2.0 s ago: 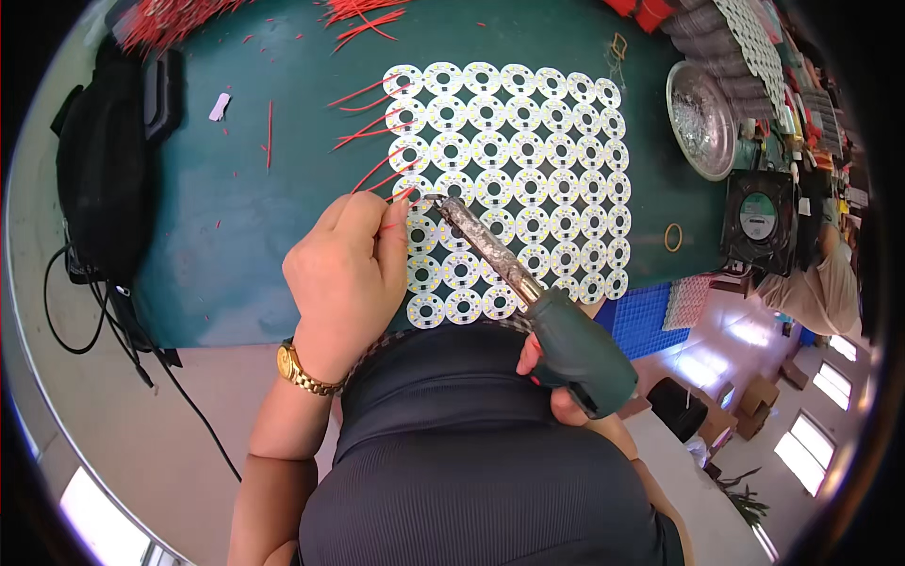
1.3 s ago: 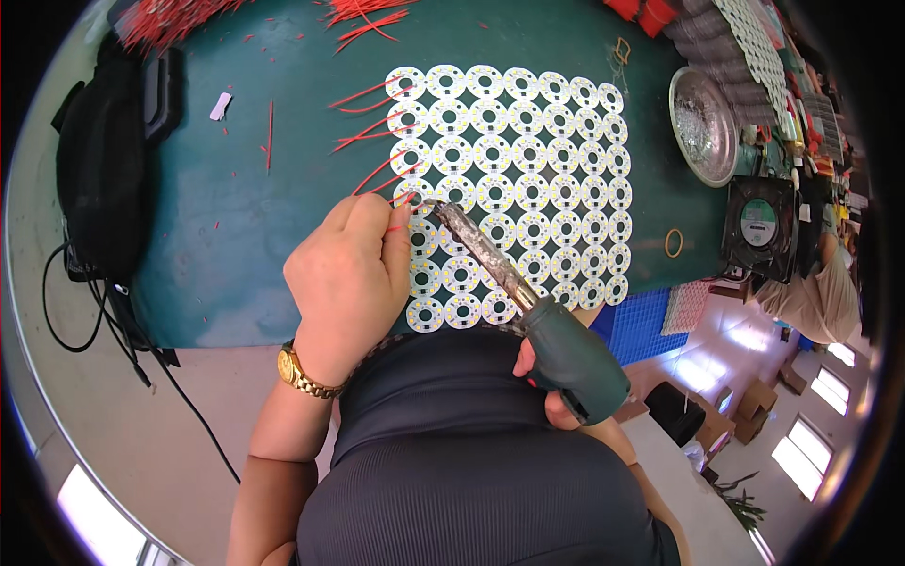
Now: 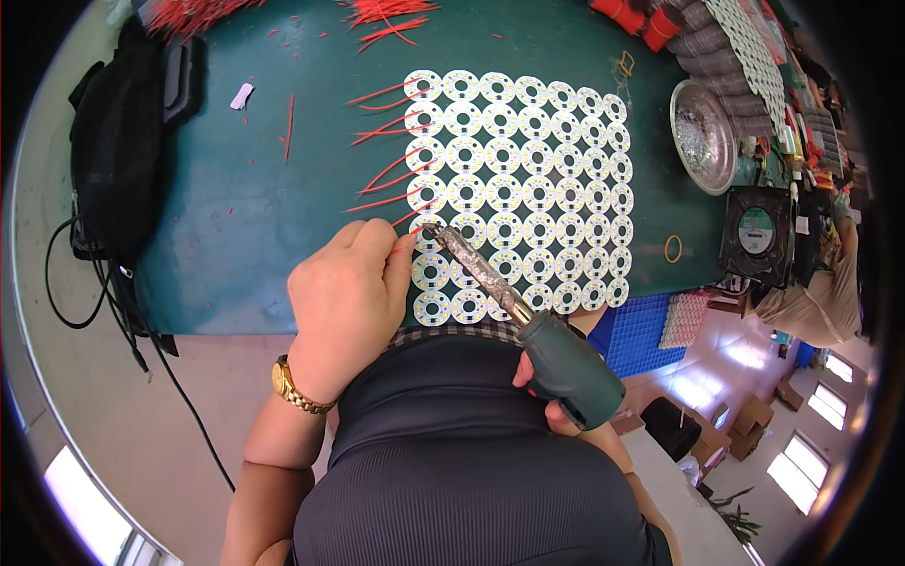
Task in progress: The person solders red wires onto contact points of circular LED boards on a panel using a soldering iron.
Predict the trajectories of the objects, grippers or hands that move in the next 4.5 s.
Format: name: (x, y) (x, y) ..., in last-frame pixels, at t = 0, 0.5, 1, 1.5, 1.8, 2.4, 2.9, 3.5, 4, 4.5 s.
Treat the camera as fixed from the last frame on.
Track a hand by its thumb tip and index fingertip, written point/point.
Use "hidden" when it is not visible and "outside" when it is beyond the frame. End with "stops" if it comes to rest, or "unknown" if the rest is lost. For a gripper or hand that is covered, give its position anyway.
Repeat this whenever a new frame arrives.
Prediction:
green soldering gun: (539, 334) (574, 335) (571, 347) (560, 340) (560, 341) (575, 334) (559, 334) (625, 305) (739, 232) (623, 350)
few red wires: (416, 232) (413, 232) (429, 250) (428, 245) (426, 244) (427, 244) (427, 242) (433, 234) (377, 247) (406, 256)
left hand: (406, 240)/(387, 255) (405, 240)/(383, 257) (425, 259)/(401, 273) (423, 253)/(405, 267) (420, 252)/(403, 266) (422, 251)/(398, 270) (425, 247)/(401, 267) (427, 239)/(405, 259) (355, 248)/(366, 250) (389, 261)/(394, 263)
right hand: (543, 423)/(523, 370) (562, 441)/(542, 355) (569, 440)/(541, 360) (545, 426)/(542, 358) (554, 425)/(545, 350) (570, 417)/(543, 374) (555, 436)/(539, 362) (622, 399)/(577, 317) (706, 268)/(713, 244) (578, 400)/(589, 349)

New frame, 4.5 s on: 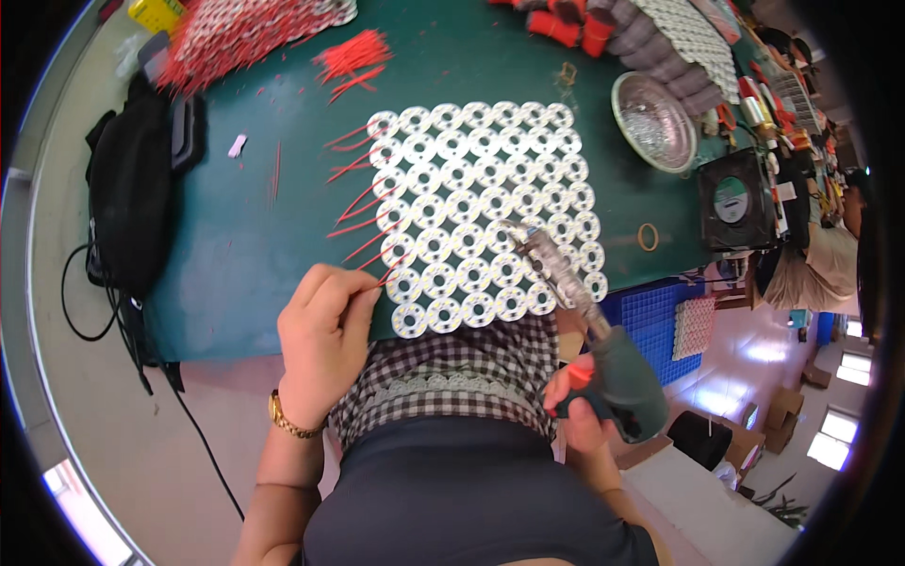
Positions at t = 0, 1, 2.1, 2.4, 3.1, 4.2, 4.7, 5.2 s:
green soldering gun: (608, 348) (530, 374) (545, 355) (537, 359) (541, 383) (567, 353) (579, 212) (569, 224)
single red wire: (276, 168) (276, 168) (274, 171) (291, 164) (391, 299) hidden (383, 285) (383, 285)
left hand: (367, 288)/(369, 288) (373, 301)/(375, 302) (281, 180)/(265, 184) (288, 178)/(278, 170) (386, 308)/(382, 309) (395, 300)/(387, 304) (379, 165)/(371, 164) (353, 103)/(346, 96)
right hand: (570, 405)/(574, 354) (507, 432)/(505, 392) (515, 402)/(516, 394) (520, 398)/(515, 395) (519, 434)/(523, 399) (527, 405)/(534, 365) (572, 273)/(549, 239) (554, 301)/(536, 255)

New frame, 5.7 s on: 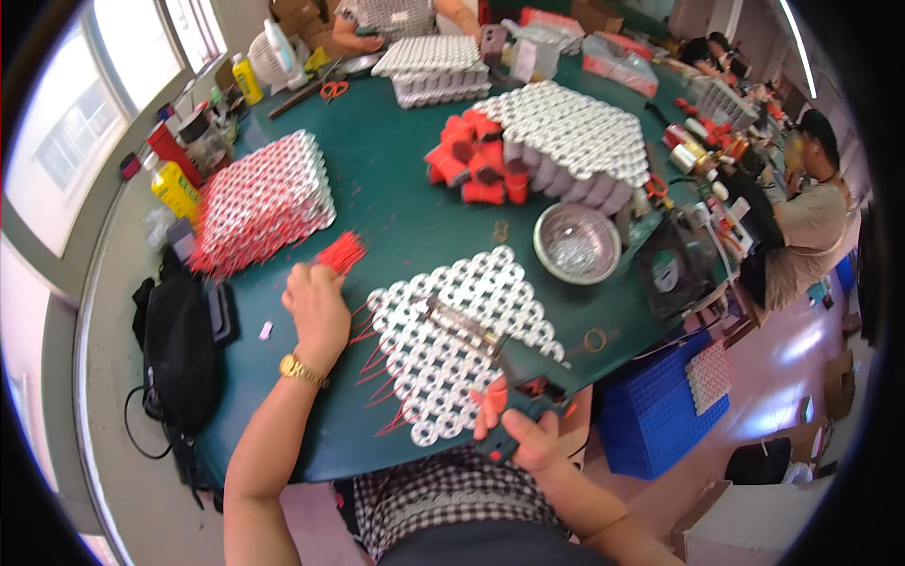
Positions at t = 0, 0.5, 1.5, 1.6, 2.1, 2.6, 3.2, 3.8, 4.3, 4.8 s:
green soldering gun: (515, 359) (500, 346) (545, 465) (539, 470) (528, 475) (536, 472) (527, 477) (548, 476) (553, 477) (540, 482)
small bunch of red wires: (337, 280) (296, 261) (400, 430) (401, 430) (402, 433) (402, 434) (405, 434) (404, 433) (415, 442) (413, 435)
left hand: (337, 282)/(333, 280) (288, 251)/(290, 245) (394, 437)/(392, 444) (395, 436)/(393, 443) (397, 440)/(394, 445) (398, 440)/(394, 447) (403, 437)/(396, 445) (404, 437)/(395, 445) (419, 447)/(407, 454) (412, 440)/(402, 448)
right hand: (507, 416)/(492, 387) (493, 400)/(479, 381) (529, 513)/(523, 477) (527, 522)/(520, 486) (520, 516)/(518, 499) (523, 523)/(520, 493) (519, 524)/(514, 504) (520, 516)/(519, 498) (531, 514)/(527, 497) (529, 519)/(533, 506)

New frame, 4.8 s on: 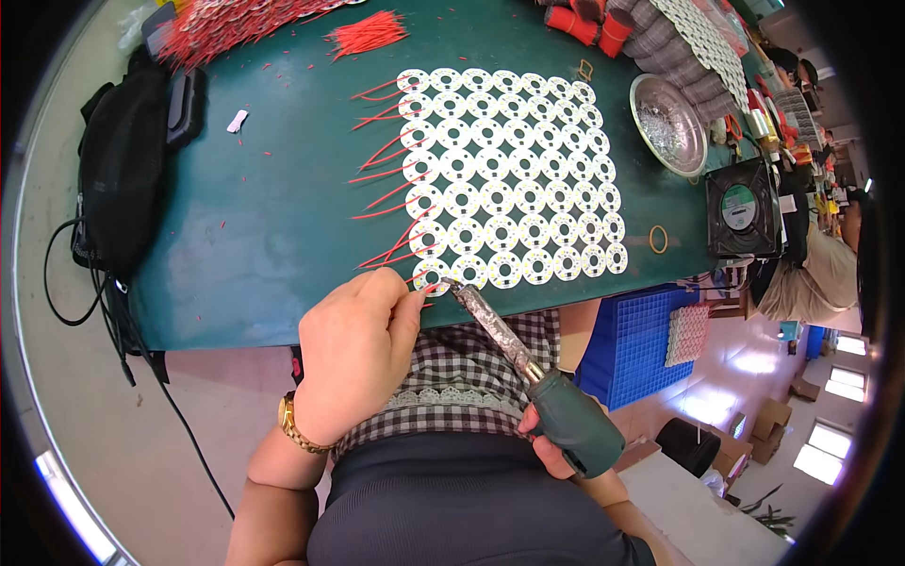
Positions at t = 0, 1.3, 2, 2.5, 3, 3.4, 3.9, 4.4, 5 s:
green soldering gun: (546, 386) (573, 382) (548, 378) (541, 380) (542, 375) (545, 372) (580, 363) (578, 380) (566, 378)
small bunch of red wires: (424, 291) (434, 258) (445, 257) (446, 255) (446, 254) (447, 254) (449, 254) (456, 283) (456, 285)
left hand: (412, 297)/(396, 307) (422, 265)/(410, 279) (437, 264)/(425, 273) (441, 263)/(425, 273) (441, 262)/(425, 274) (441, 262)/(426, 273) (442, 264)/(426, 271) (441, 289)/(434, 293) (441, 291)/(432, 294)
right hand: (524, 432)/(531, 415) (536, 422)/(541, 403) (526, 425)/(530, 411) (522, 419)/(528, 408) (523, 409)/(533, 413) (524, 408)/(530, 405) (538, 409)/(546, 399) (544, 436)/(546, 394) (543, 432)/(545, 405)

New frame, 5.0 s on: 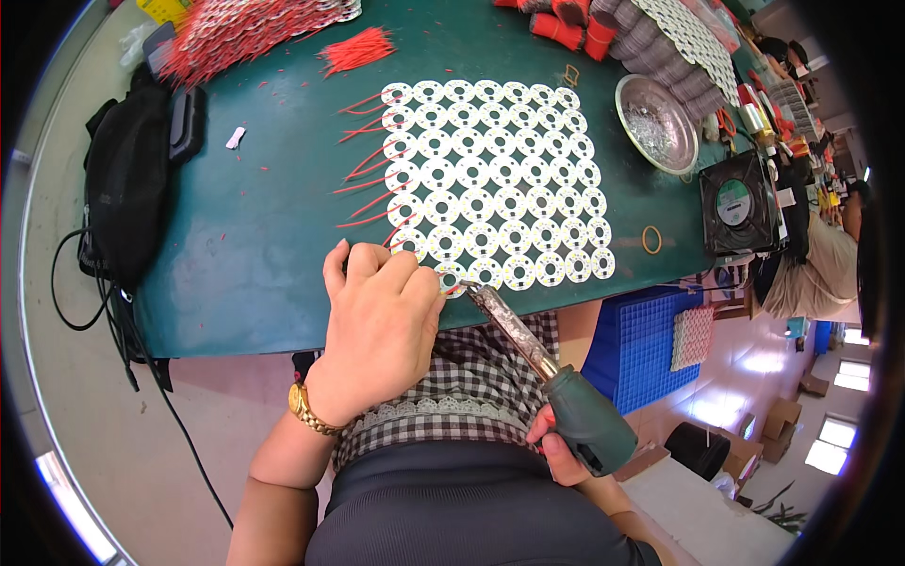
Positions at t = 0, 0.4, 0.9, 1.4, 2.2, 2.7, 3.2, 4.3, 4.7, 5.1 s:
green soldering gun: (561, 383) (556, 379) (579, 375) (576, 378) (569, 382) (584, 388) stops
left hand: (431, 298)/(422, 301) (430, 298)/(420, 300) (433, 296)/(424, 298) (428, 301)/(418, 306) (427, 302)/(423, 305) (427, 303)/(422, 306) (435, 290)/(425, 293) (431, 309)/(425, 300) (439, 303)/(443, 295) (449, 293)/(448, 293)
right hand: (540, 438)/(541, 411) (546, 427)/(545, 416) (544, 438)/(551, 394) (545, 438)/(549, 394) (547, 437)/(550, 392) (546, 439)/(549, 416) (546, 443)/(549, 399) stops

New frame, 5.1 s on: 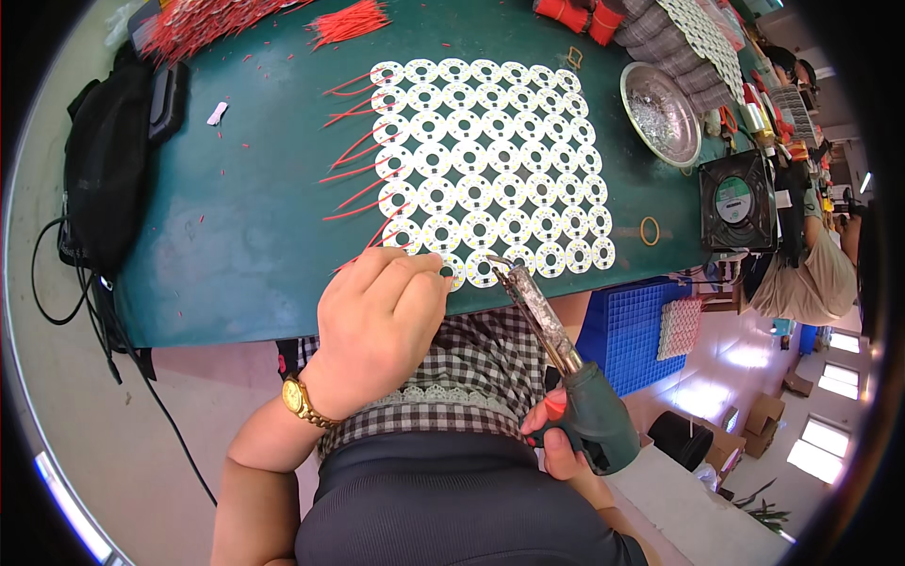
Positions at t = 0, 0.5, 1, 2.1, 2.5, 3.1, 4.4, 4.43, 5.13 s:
green soldering gun: (581, 381) (579, 373) (548, 349) (537, 352) (571, 371) (554, 389) (621, 319) (625, 308) (727, 192)
small bunch of red wires: (440, 261) (435, 232) (404, 248) (404, 245) (403, 247) (420, 288) hidden hidden hidden
left hand: (439, 279)/(438, 280) (422, 237)/(422, 230) (411, 239)/(406, 243) (405, 242)/(399, 243) (408, 244)/(403, 239) (427, 286)/(434, 284) (460, 316)/(475, 260) (467, 323)/(486, 254) (417, 252)/(428, 207)
right hand: (538, 434)/(546, 392) (534, 428)/(545, 380) (514, 404)/(520, 365) (509, 397)/(515, 384) (531, 417)/(533, 382) (527, 444)/(528, 406) (582, 375)/(592, 344) (587, 361)/(596, 337) (690, 230)/(694, 206)

